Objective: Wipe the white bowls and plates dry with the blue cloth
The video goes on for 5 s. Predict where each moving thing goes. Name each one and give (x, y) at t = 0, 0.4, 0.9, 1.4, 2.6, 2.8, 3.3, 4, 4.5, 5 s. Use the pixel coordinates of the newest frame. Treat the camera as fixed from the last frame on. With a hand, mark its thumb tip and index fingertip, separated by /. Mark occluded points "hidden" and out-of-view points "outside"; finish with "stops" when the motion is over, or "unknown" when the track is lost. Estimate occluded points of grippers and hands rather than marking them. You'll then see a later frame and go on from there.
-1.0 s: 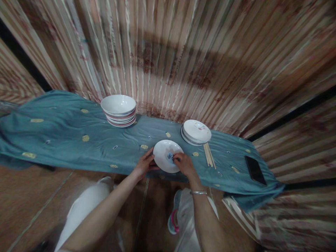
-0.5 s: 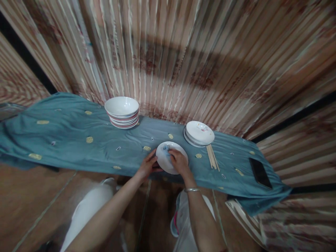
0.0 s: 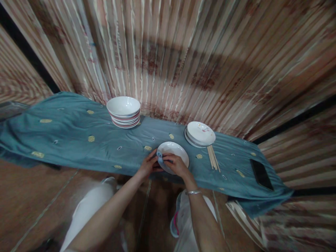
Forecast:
small blue cloth: (160, 157) (166, 167) (175, 164) (176, 154) (163, 146) (160, 148) (158, 161) (174, 178) (183, 174) (184, 161)
right hand: (164, 162)/(159, 161) (170, 169)/(167, 169) (180, 167)/(176, 167) (180, 157)/(177, 160) (163, 154)/(161, 145) (162, 155)/(158, 147) (161, 165)/(157, 163) (180, 182)/(176, 181) (188, 176)/(183, 176) (187, 163)/(182, 162)

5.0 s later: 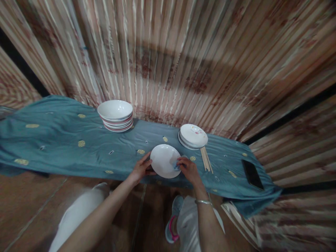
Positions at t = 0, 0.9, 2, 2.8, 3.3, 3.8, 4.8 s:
shallow white plate: (165, 161) (166, 161) (166, 161) (168, 164) (166, 163) (164, 161) (159, 158)
small blue cloth: (177, 164) (164, 150) (162, 173) (179, 165) (185, 156) (199, 153) (163, 143)
left hand: (154, 160)/(151, 152) (153, 161)/(152, 153) (153, 160)/(151, 153) (163, 175)/(163, 161) (161, 178)/(169, 178) unknown
right hand: (181, 166)/(176, 166) (164, 158)/(161, 150) (165, 173)/(159, 175) (181, 165)/(180, 164) (190, 155)/(189, 154) (204, 153)/(202, 151) (164, 150)/(165, 142)

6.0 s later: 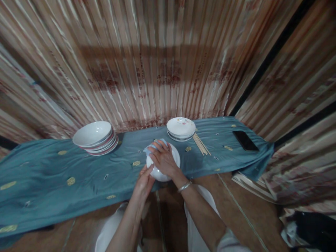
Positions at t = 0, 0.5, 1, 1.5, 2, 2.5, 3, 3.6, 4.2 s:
shallow white plate: (163, 162) (160, 161) (157, 162) stops
small blue cloth: (151, 148) (167, 146) (167, 161) (153, 174) (145, 163) (140, 162) (143, 155) (161, 148) (170, 153)
left hand: (156, 164)/(154, 158) (150, 165)/(149, 158) (145, 164)/(147, 159) (140, 168)/(147, 161) (140, 168)/(146, 162) (139, 167)/(144, 160) (148, 166)/(146, 161) (146, 166)/(146, 162) (146, 166)/(146, 165)
right hand: (151, 155)/(148, 149) (168, 153)/(167, 144) (166, 177)/(168, 161) (159, 188)/(151, 177) (148, 176)/(141, 170) (142, 168)/(139, 165) (146, 155)/(143, 154) (163, 148)/(160, 146) (169, 159)/(169, 152)

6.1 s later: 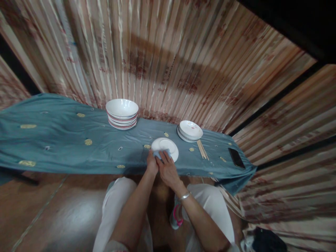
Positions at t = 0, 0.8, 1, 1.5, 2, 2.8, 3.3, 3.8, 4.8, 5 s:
small blue cloth: (161, 153) (152, 145) (155, 141) (169, 140) (175, 147) (172, 154) (165, 153) (160, 147) (163, 140) (164, 140)
right hand: (160, 165)/(155, 157) (156, 147)/(152, 144) (159, 144)/(154, 141) (171, 145)/(168, 140) (175, 152)/(174, 146) (168, 162)/(170, 154) (163, 161)/(163, 153) (158, 153)/(157, 146) (159, 147)/(162, 140) (160, 147)/(163, 140)

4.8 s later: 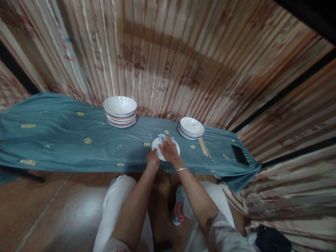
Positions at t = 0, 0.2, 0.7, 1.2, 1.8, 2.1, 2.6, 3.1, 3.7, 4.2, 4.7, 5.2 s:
small blue cloth: (163, 138) (164, 138) (168, 142) (169, 147) (164, 146) (162, 144) (163, 139) (166, 140) (170, 146) (165, 147) (160, 144) (157, 140)
right hand: (159, 145)/(162, 138) (159, 145)/(163, 138) (162, 147)/(168, 141) (163, 154)/(168, 146) (158, 154)/(163, 145) (156, 151)/(161, 143) (159, 146)/(162, 139) (162, 146)/(166, 139) (164, 154)/(168, 146) (159, 155)/(162, 147) (156, 150)/(156, 145) (156, 145)/(156, 140)

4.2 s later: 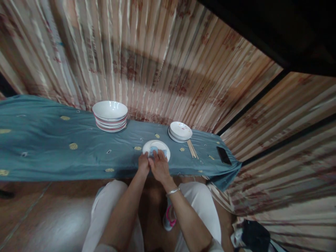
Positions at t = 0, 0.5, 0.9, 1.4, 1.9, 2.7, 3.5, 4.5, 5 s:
small blue cloth: (156, 150) (151, 148) (148, 144) (152, 140) (158, 141) (165, 148) (160, 152) (167, 167) (175, 158)
right hand: (150, 159)/(153, 151) (147, 154)/(147, 149) (147, 149)/(147, 144) (150, 144)/(151, 141) (157, 143)/(157, 141) (161, 155)/(164, 149) (160, 160)/(160, 152) (169, 158)/(166, 160) (177, 156)/(174, 156)

